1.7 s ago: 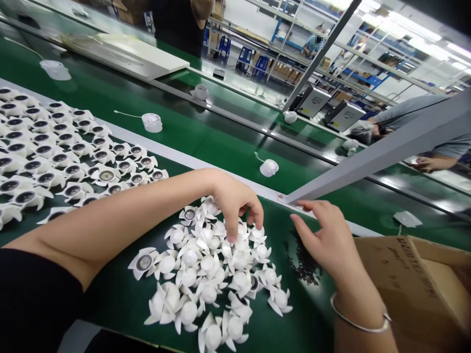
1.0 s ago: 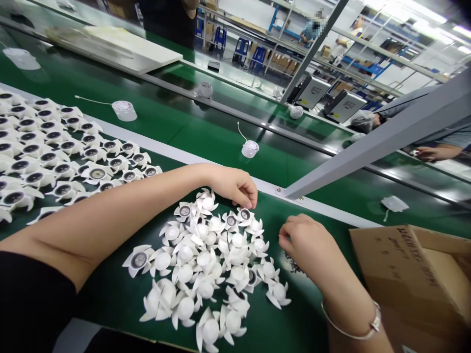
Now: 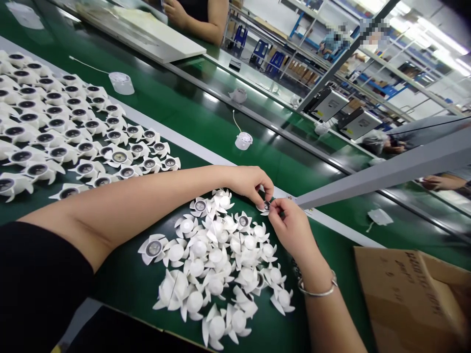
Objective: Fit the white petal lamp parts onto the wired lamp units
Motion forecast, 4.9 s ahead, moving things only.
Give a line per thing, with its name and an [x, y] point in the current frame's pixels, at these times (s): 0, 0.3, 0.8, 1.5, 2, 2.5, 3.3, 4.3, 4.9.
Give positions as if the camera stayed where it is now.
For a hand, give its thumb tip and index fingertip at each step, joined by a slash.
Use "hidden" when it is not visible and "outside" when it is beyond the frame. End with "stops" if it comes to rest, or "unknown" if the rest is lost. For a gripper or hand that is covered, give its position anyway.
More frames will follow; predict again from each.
round white wired lamp unit: [380, 217] [380, 217] [380, 217] [380, 217] [370, 195] hidden [291, 190] [270, 201] [233, 125]
left hand: [263, 211]/[268, 203] [263, 210]/[268, 204] [263, 210]/[268, 203] [268, 210]/[268, 200] [267, 210]/[268, 201] [261, 209]/[267, 200] [263, 206]/[276, 191] [265, 204]/[269, 194] [254, 218]/[275, 197]
right hand: [272, 209]/[271, 212] [269, 208]/[269, 211] [288, 212]/[282, 212] [346, 213]/[341, 216] [341, 206]/[345, 211] [425, 198]/[412, 199] [303, 187]/[299, 196] [272, 206]/[281, 213] [291, 214]/[288, 210]

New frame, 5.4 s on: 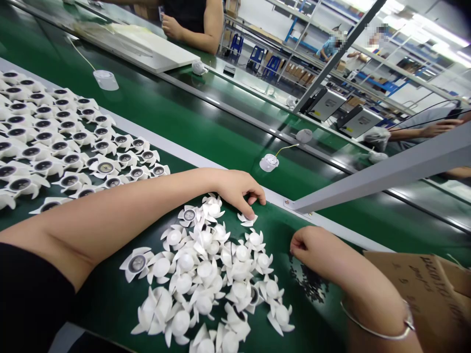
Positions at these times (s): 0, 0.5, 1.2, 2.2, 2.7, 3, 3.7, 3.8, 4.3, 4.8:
left hand: [254, 220]/[264, 207] [251, 225]/[261, 209] [247, 221]/[252, 212] [246, 220]/[259, 213] [249, 222]/[261, 212] stops
right hand: [299, 249]/[299, 261] [298, 246]/[296, 254] [256, 217]/[255, 220] [322, 199]/[337, 184] [338, 187]/[419, 174] [339, 187]/[419, 175] [341, 190]/[419, 173] [341, 188]/[419, 172] [341, 187]/[420, 173] [336, 190]/[422, 170]

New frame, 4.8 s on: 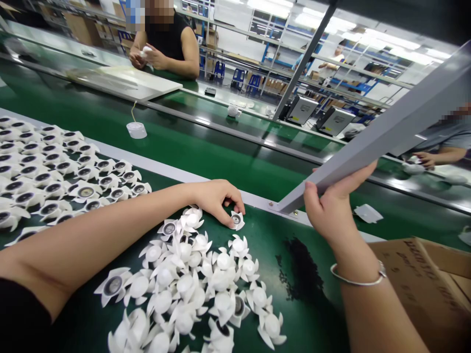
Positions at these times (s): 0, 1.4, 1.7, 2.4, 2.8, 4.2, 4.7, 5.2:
round white wired lamp unit: [367, 213] hidden [303, 193] [227, 211] [231, 214] [121, 134] stops
left hand: [232, 228]/[244, 217] [232, 228]/[244, 216] [232, 228]/[244, 216] [233, 214]/[244, 201] [234, 216]/[249, 201] [240, 218]/[257, 220] [226, 244]/[249, 260] [239, 228]/[251, 225]

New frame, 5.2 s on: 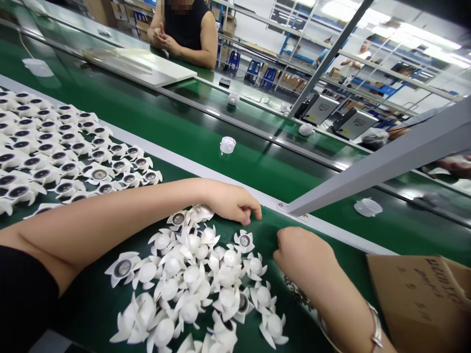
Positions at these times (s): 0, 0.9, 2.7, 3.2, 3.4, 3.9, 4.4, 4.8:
white petal rotor: [244, 241] [237, 235] [239, 231] [238, 229] [238, 229] hidden hidden hidden
white petal rotor: hidden [203, 210] [203, 210] [203, 210] [203, 210] [203, 210] [203, 210] [223, 202]
round white wired lamp unit: [367, 207] [367, 207] hidden [250, 219] [228, 222] [229, 226] [243, 196] [167, 140]
left hand: [248, 225]/[260, 223] [230, 227]/[240, 232] [236, 239]/[250, 227] [261, 198]/[259, 210] [262, 186]/[260, 208] [248, 223]/[254, 216] [195, 232]/[227, 209] [225, 218]/[235, 210]
right hand: [287, 249]/[286, 254] [251, 233]/[247, 239] unknown

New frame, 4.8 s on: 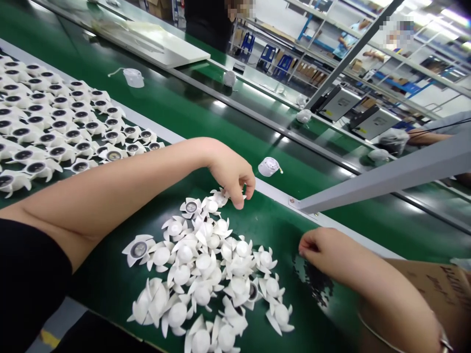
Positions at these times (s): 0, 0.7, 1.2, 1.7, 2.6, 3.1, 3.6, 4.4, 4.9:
white petal rotor: [237, 193] [254, 204] [257, 210] [254, 210] [258, 210] [258, 209] [258, 208] [258, 208] hidden
round white wired lamp unit: hidden hidden hidden [401, 236] [401, 236] [401, 236] [425, 233] outside [280, 208]
left hand: [241, 209]/[249, 201] [255, 215]/[265, 204] [250, 217]/[271, 208] [249, 219]/[264, 212] [250, 218]/[269, 207] [254, 217]/[268, 203] [254, 217]/[268, 203] [253, 218]/[268, 202] [259, 205]/[271, 194]
right hand: [310, 251]/[307, 263] [311, 258]/[303, 265] [289, 239]/[296, 251] [256, 212]/[259, 212] unknown

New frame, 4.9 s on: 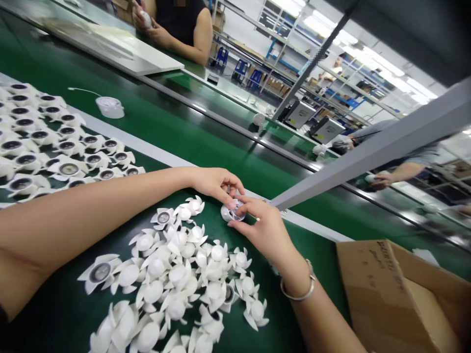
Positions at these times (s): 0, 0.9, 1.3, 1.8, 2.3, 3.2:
white petal rotor: [238, 260] [238, 260] [238, 260] [238, 260] [238, 260] [238, 238]
round white wired lamp unit: [233, 210] [318, 153] stops
open cardboard box: [408, 299] [408, 299] outside outside outside outside
left hand: [230, 209]/[243, 197] [235, 147]/[235, 156] [240, 158]/[238, 167] [239, 160]/[236, 172] [237, 219]/[244, 212] [231, 232]/[232, 243]
right hand: [230, 222]/[235, 218] [302, 212]/[314, 184] outside outside unknown

